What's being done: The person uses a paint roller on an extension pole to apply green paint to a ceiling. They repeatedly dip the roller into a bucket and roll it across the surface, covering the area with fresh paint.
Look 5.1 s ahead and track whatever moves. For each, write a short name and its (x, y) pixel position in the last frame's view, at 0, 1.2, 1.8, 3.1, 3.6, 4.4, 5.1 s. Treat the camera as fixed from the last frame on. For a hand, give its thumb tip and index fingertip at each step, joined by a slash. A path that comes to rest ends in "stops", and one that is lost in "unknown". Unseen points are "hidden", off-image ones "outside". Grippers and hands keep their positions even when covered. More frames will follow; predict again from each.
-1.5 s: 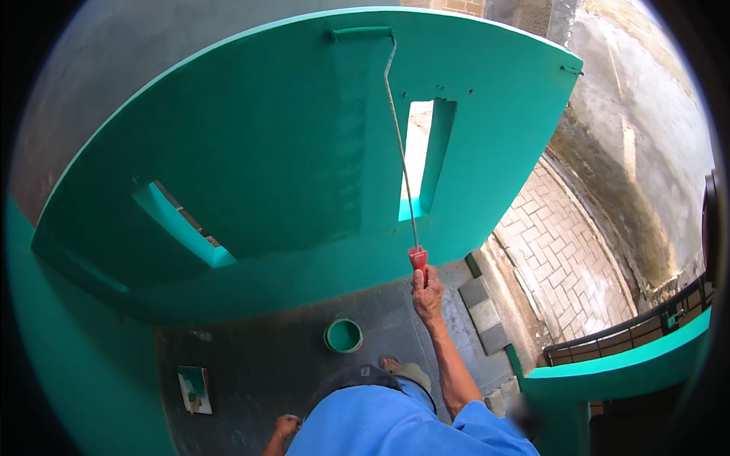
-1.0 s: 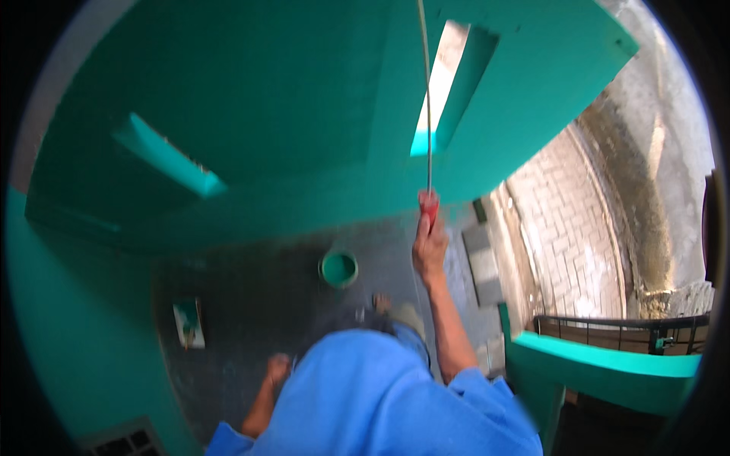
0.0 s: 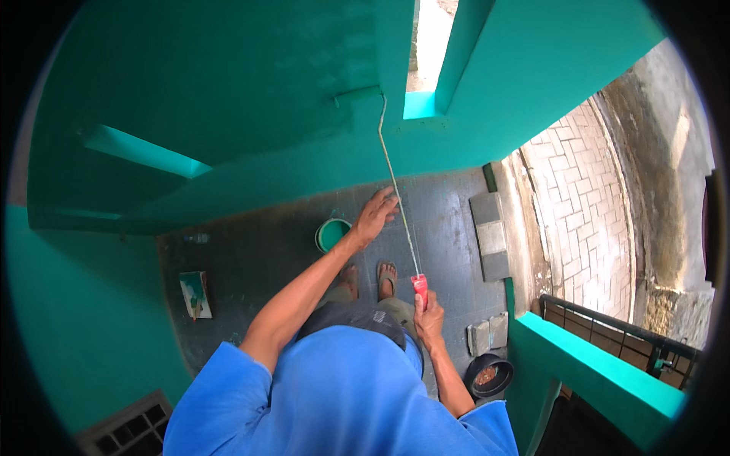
long paint roller with red handle: (396, 192) (403, 177) (418, 175) (456, 165) (467, 163) (534, 146) (608, 112)
left hand: (392, 202)/(391, 194) (397, 154)/(402, 157) (400, 141)/(409, 144) (430, 145)/(436, 147) (435, 135)/(440, 138) (465, 99)/(480, 104) (513, 47)/(537, 66)
right hand: (419, 295)/(425, 293) (446, 310)/(464, 300) (470, 348)/(492, 344) (517, 241)/(527, 233) (537, 251)/(552, 245) (632, 420)/(648, 380) unknown

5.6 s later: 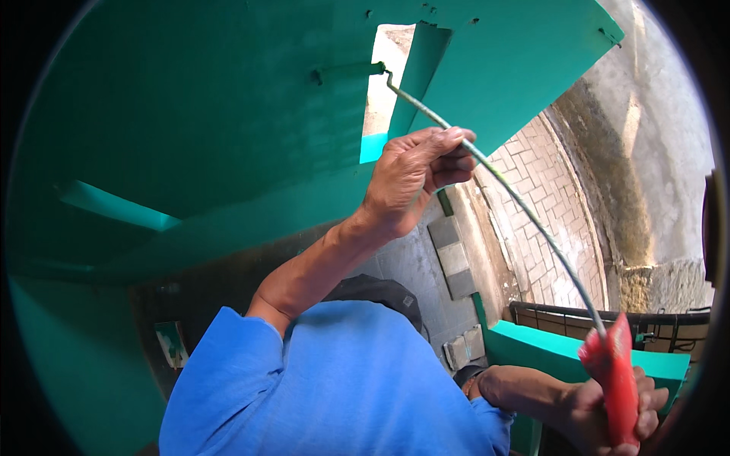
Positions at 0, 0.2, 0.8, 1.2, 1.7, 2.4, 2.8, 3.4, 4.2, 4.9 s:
long paint roller with red handle: (508, 188) (458, 211) (403, 224) (412, 214) (408, 210) (422, 213) (440, 224) (470, 230) (484, 230) (541, 225)
left hand: (451, 130)/(469, 139) (414, 166)/(427, 170) (375, 200)/(382, 204) (384, 185)/(390, 189) (383, 185)/(389, 189) (387, 180)/(392, 183) (394, 173)/(404, 178) (411, 162)/(426, 169) (416, 156)/(431, 163) (455, 117)/(482, 127)

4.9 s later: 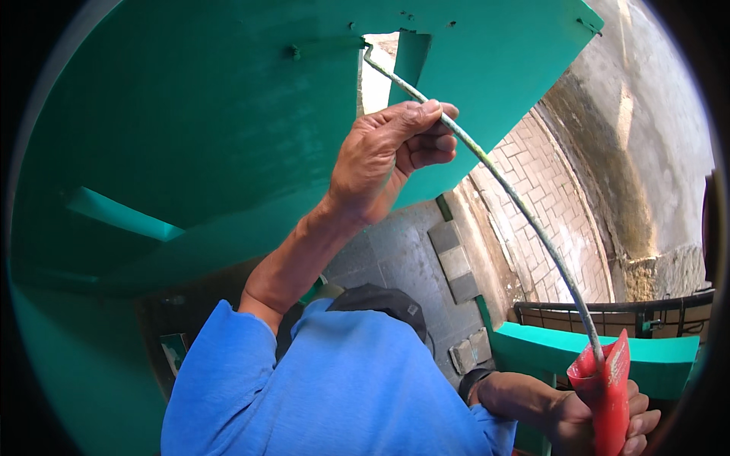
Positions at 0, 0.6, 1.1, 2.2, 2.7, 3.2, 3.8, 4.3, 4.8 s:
long paint roller with red handle: (502, 182) (463, 200) (433, 231) (326, 237) (321, 235) (310, 235) (308, 244) (291, 243) (289, 244)
left hand: (420, 104)/(448, 112) (397, 141)/(414, 147) (388, 182)/(404, 185) (314, 207)/(318, 206) (314, 209)/(319, 209) (306, 199)/(311, 198) (298, 222)/(302, 222) (285, 216)/(289, 215) (284, 220)/(287, 220)

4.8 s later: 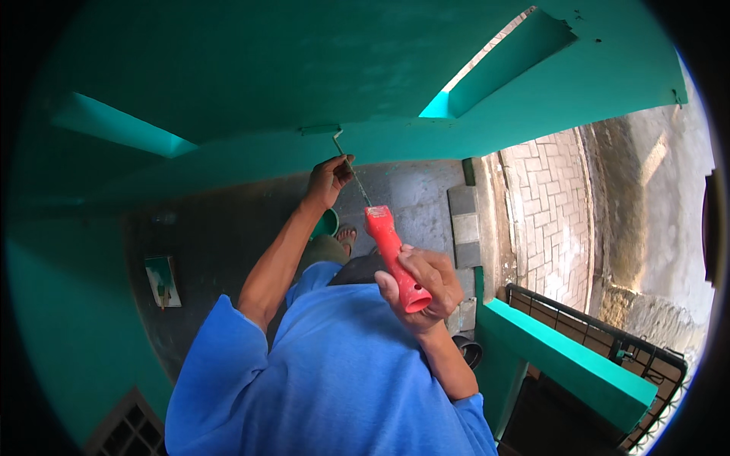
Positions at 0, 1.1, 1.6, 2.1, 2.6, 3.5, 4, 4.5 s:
long paint roller with red handle: (364, 193) (415, 194) (432, 202) (514, 204) (585, 167) (371, 196) (353, 186) (483, 242)
left hand: (342, 156)/(345, 157) (366, 130)/(377, 132) (372, 118)/(386, 118) (404, 84)/(432, 92) (437, 63)/(474, 81) (344, 140)/(349, 142) (334, 145)/(338, 146) (408, 122)/(439, 130)
right hand: (374, 275)/(405, 255) (490, 381)/(547, 368) outside/(597, 420) unknown

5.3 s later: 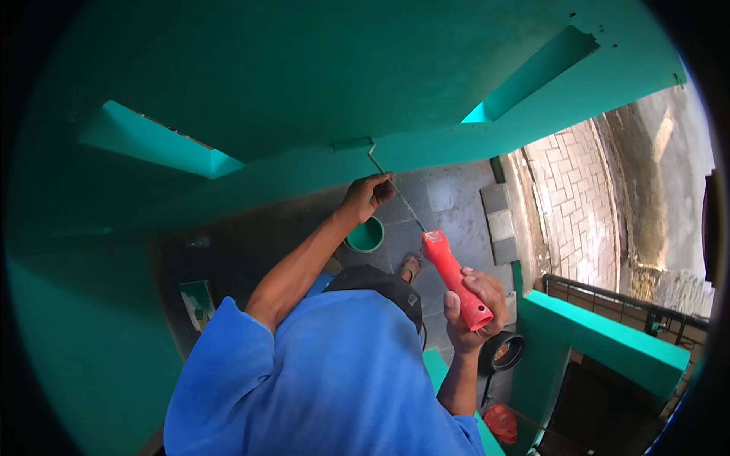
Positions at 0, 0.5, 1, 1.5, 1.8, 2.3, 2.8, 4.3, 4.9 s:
long paint roller with red handle: (411, 211) (475, 231) (511, 268) (387, 219) (415, 254) (603, 314) (384, 261) (375, 182) (338, 149)
left hand: (386, 177)/(391, 176) (422, 149)/(438, 157) (472, 191)/(484, 199) (362, 177)/(369, 178) (369, 169)/(380, 173) (611, 201)/(624, 188) (358, 198)/(368, 201) (363, 230)/(380, 216) (330, 184)/(334, 159)
right hand: (448, 292)/(474, 280) outside outside (423, 311)/(446, 304) (464, 428)/(503, 403) unknown

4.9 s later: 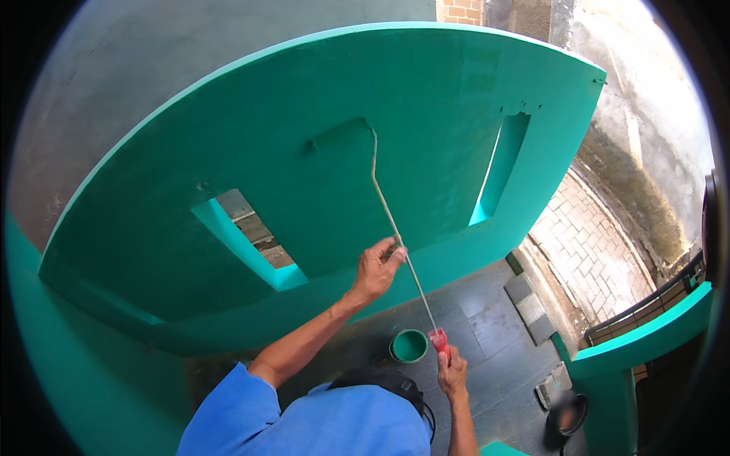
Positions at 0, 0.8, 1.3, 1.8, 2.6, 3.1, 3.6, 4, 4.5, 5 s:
long paint roller with red handle: (399, 239) (370, 212) (374, 306) (381, 334) (324, 280) (311, 270) (359, 333) (364, 309) (348, 216) (368, 292)
left hand: (401, 253)/(399, 243) (291, 408)/(282, 401) (274, 411)/(269, 406) (273, 411)/(269, 407) (257, 437)/(254, 435) (263, 434)/(259, 432) (256, 433)/(253, 430) (255, 430)/(251, 429) (265, 425)/(262, 424) (287, 429)/(282, 426)
right hand: (441, 353)/(443, 348) (397, 332)/(401, 331) (398, 389)/(404, 390) (409, 403)/(414, 406) (370, 360)/(378, 361) (349, 360)/(359, 362) (387, 401)/(392, 404) (388, 385)/(391, 389) (377, 322)/(384, 325) (398, 376)/(405, 378)

